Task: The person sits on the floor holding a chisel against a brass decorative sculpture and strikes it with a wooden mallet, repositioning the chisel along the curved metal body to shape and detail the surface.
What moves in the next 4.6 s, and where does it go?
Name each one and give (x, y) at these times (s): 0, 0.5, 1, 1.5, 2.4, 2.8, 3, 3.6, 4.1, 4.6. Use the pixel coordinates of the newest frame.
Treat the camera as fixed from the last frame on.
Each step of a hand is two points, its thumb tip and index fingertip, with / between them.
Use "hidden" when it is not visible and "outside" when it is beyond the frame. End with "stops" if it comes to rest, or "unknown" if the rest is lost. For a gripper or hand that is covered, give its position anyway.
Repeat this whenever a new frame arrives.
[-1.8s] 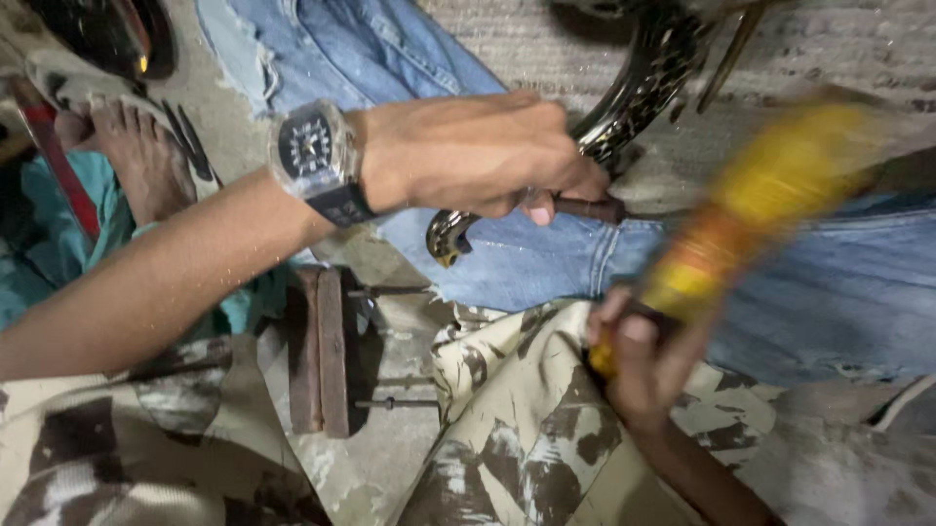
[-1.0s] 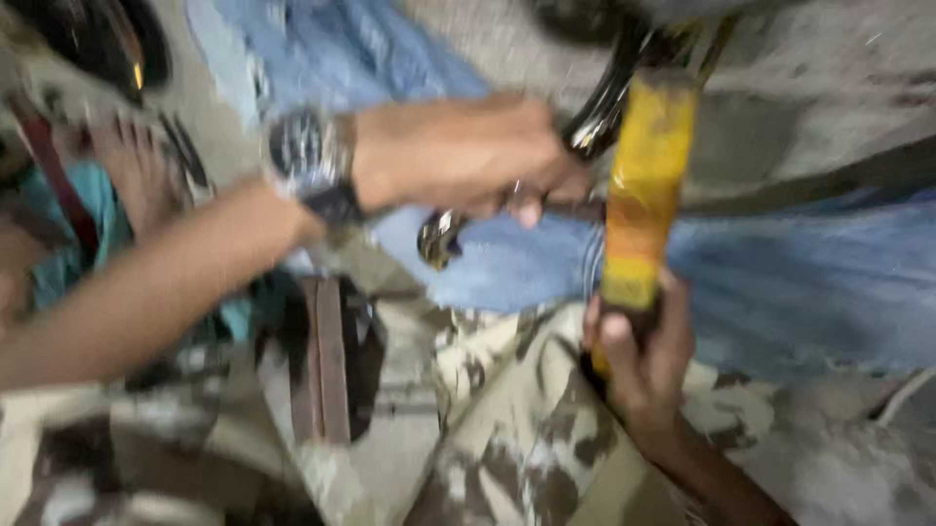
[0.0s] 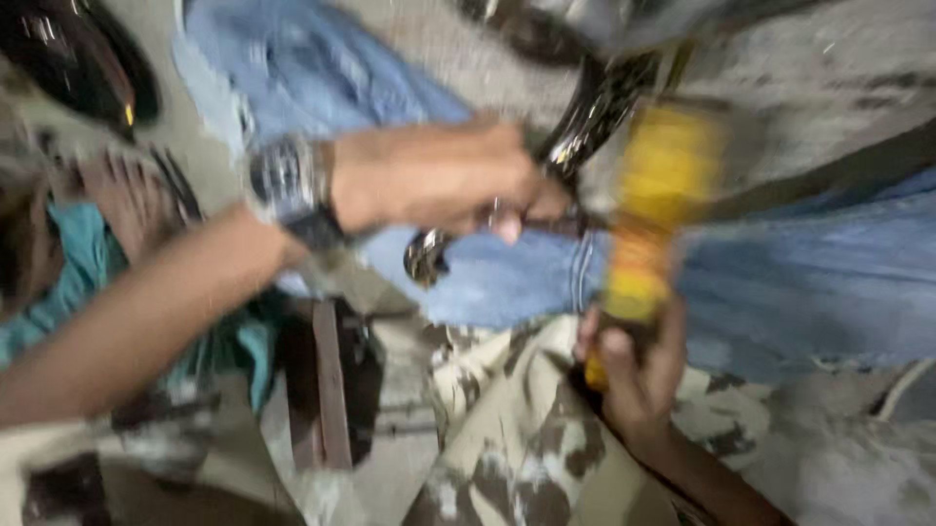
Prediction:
yellow taped wooden mallet: (654, 234) (684, 258) (755, 228) (677, 229) (667, 226) (619, 210) (621, 214) (754, 232) (665, 225) (620, 227)
dark steel chisel: (541, 224) (549, 226) (568, 205) (545, 208) (541, 208) (537, 208) (539, 213) stops
left hand: (539, 223)/(512, 228) (509, 206)/(580, 203) (517, 199)/(534, 173) (498, 204)/(565, 182) (530, 211)/(534, 199) (523, 213)/(504, 195) (516, 214)/(518, 206) (521, 208)/(562, 195) (536, 216)/(539, 194) (530, 208)/(540, 195)
right hand: (614, 323)/(631, 277) (634, 351)/(662, 282) (694, 341)/(699, 274) (633, 327)/(646, 270) (620, 320)/(630, 277) (591, 315)/(601, 261) (586, 314)/(600, 266) (666, 350)/(703, 276) (615, 334)/(635, 276) (597, 324)/(619, 271)

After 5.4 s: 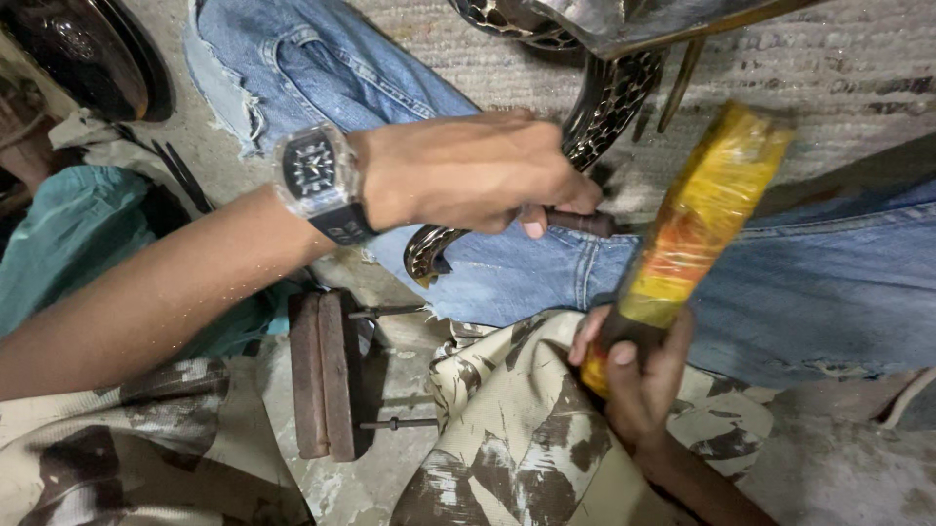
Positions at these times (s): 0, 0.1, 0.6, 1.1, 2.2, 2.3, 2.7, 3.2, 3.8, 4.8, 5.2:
yellow taped wooden mallet: (690, 241) (673, 236) (669, 228) (738, 235) (725, 238) (649, 229) (718, 243) (638, 235) (729, 274) (636, 248) (660, 247)
left hand: (539, 206)/(584, 208) (541, 208)/(572, 202) (524, 195)/(570, 199) (525, 190)/(583, 189) (539, 203)/(577, 197) (531, 205)/(565, 204) (549, 213)/(588, 187) (540, 216)/(563, 204) (521, 207)/(558, 207) (542, 218)/(578, 207) (543, 221)/(518, 207)
right hand: (622, 348)/(646, 289) (610, 340)/(636, 282) (608, 320)/(633, 273) (647, 336)/(699, 267) (645, 328)/(675, 274) (613, 326)/(634, 267) (635, 332)/(638, 301) (598, 329)/(609, 280) (645, 352)/(698, 290) (604, 337)/(631, 279) (590, 329)/(596, 305)

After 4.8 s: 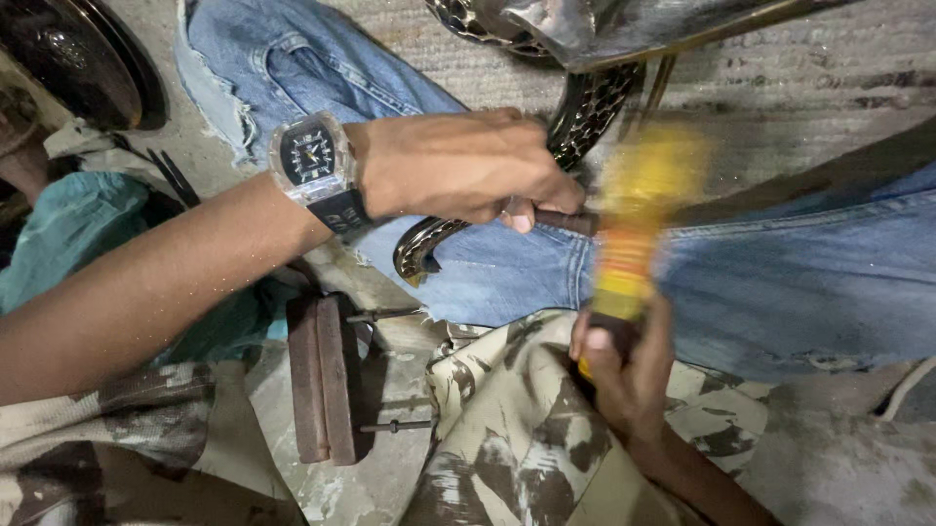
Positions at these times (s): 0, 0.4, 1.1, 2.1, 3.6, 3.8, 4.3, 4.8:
yellow taped wooden mallet: (632, 245) (656, 245) (755, 274) (801, 295) (774, 293) (624, 261) (819, 274) (812, 255)
dark steel chisel: (548, 219) (547, 219) (545, 223) (551, 229) (550, 238) (548, 241) (580, 233) (602, 236)
left hand: (537, 217)/(573, 205) (538, 220)/(513, 207) (521, 210)/(530, 201) (540, 225)/(585, 208) (564, 245)/(587, 220) (554, 254)/(582, 233) (523, 224)/(610, 208) (554, 214)/(585, 211)
right hand: (602, 336)/(628, 277) (587, 329)/(593, 304) (647, 357)/(704, 294) (681, 376)/(740, 314) (676, 366)/(707, 316) (597, 356)/(613, 310) (732, 370)/(757, 305) (729, 379)/(741, 308)

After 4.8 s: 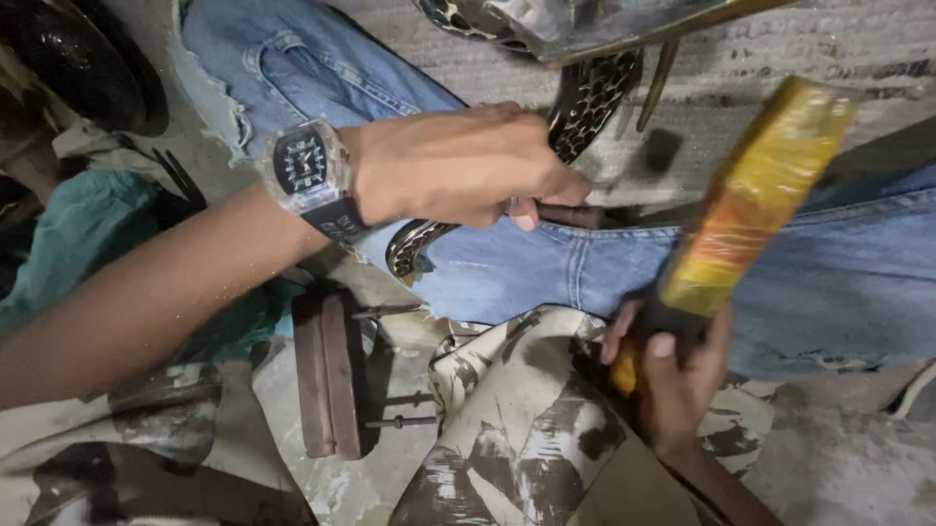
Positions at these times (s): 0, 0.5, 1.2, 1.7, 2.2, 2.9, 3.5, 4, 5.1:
yellow taped wooden mallet: (736, 226) (668, 222) (615, 232) (719, 245) (723, 259) (729, 260) (729, 242) (777, 226) (640, 219)
dark steel chisel: (551, 213) (550, 212) (538, 209) (523, 206) (540, 213) (542, 208) (557, 205) (570, 192) (565, 196)
left hand: (509, 194)/(536, 191) (528, 213)/(551, 194) (523, 208)/(530, 192) (514, 216)/(550, 189) (508, 206)/(517, 197) (514, 185)/(578, 189) (523, 195)/(528, 197) (520, 175)/(548, 175) (514, 189)/(584, 176)
right hand: (660, 337)/(682, 277) (618, 330)/(644, 270) (578, 325)/(602, 273) (627, 334)/(684, 277) (633, 342)/(677, 289) (640, 341)/(668, 288) (633, 322)/(626, 306) (682, 321)/(731, 260) (597, 313)/(619, 255)

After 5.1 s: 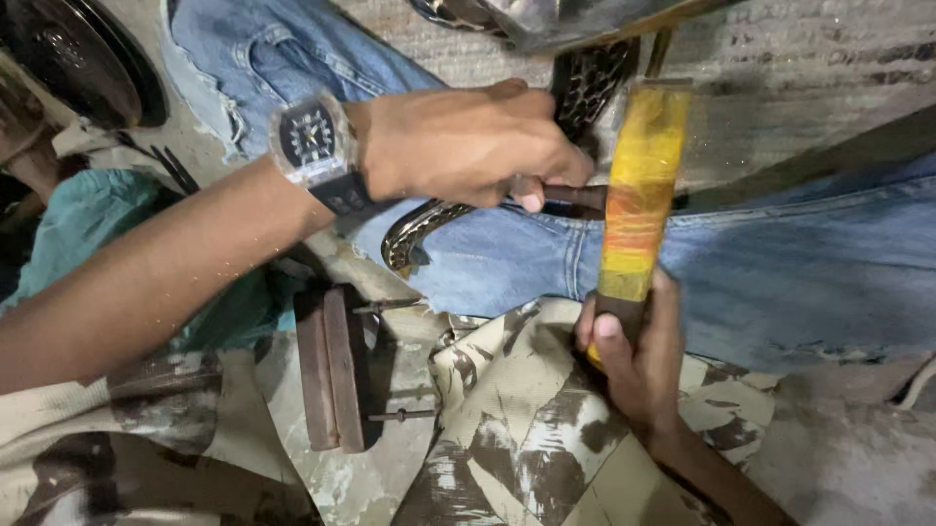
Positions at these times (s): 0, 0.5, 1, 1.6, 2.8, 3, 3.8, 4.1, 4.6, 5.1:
yellow taped wooden mallet: (636, 215) (683, 225) (748, 274) (759, 226) (699, 236) (692, 235) (778, 259) (782, 240) (836, 227) (893, 261)
dark steel chisel: (557, 194) (564, 199) (562, 210) (571, 192) (571, 198) (571, 200) (583, 182) (582, 182) (603, 162) (88, 111)
left hand: (504, 189)/(576, 172) (548, 204)/(585, 176) (529, 195)/(536, 193) (517, 175)/(589, 166) (558, 204)/(591, 174) (551, 197)/(585, 171) (534, 179)/(605, 160) (556, 173)/(604, 155) (587, 161)/(657, 135) (148, 109)/(116, 93)
right hand: (593, 314)/(616, 252) (627, 325)/(672, 259) (647, 353)/(695, 292) (668, 329)/(699, 271) (635, 335)/(675, 279) (631, 337)/(664, 286) (680, 353)/(738, 289) (690, 343)/(725, 284) (751, 324)/(795, 263) (903, 304)/outside

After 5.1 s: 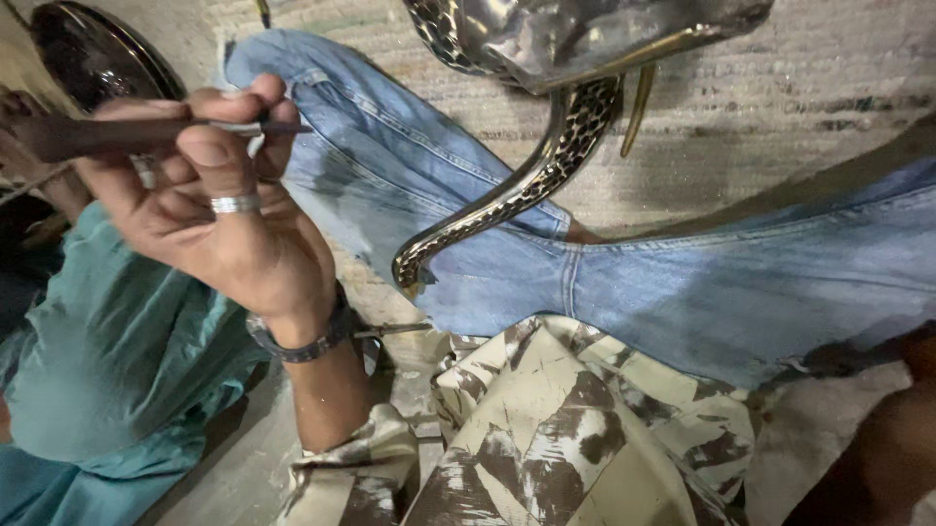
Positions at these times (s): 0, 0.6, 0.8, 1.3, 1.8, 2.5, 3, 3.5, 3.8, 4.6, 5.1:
yellow taped wooden mallet: (880, 277) outside outside outside outside outside outside outside outside outside outside
dark steel chisel: (154, 134) (225, 174) (252, 184) (281, 194) (279, 190) (341, 247) (338, 243) (364, 242) (359, 230) (614, 246) (643, 253)
brass elephant head sculpture: (585, 99) (585, 99) (585, 99) (585, 99) (585, 99) (559, 68) (542, 48) (658, 24) (651, 11) (680, 3) (680, 3)
left hand: (204, 132)/(176, 121) (251, 167)/(218, 153) (276, 174)/(260, 170) (309, 180)/(288, 178) (312, 178)/(285, 169) (355, 234)/(341, 237) (357, 241)/(340, 231) (381, 244)/(371, 230) (369, 239)/(366, 221) (586, 258)/(640, 218) (565, 260)/(667, 232)
right hand: (899, 324)/outside (908, 267)/(875, 290) (909, 272)/(916, 283) (904, 297)/(918, 304) (888, 294)/outside (585, 61)/(629, 7) outside outside outside (922, 297)/outside outside

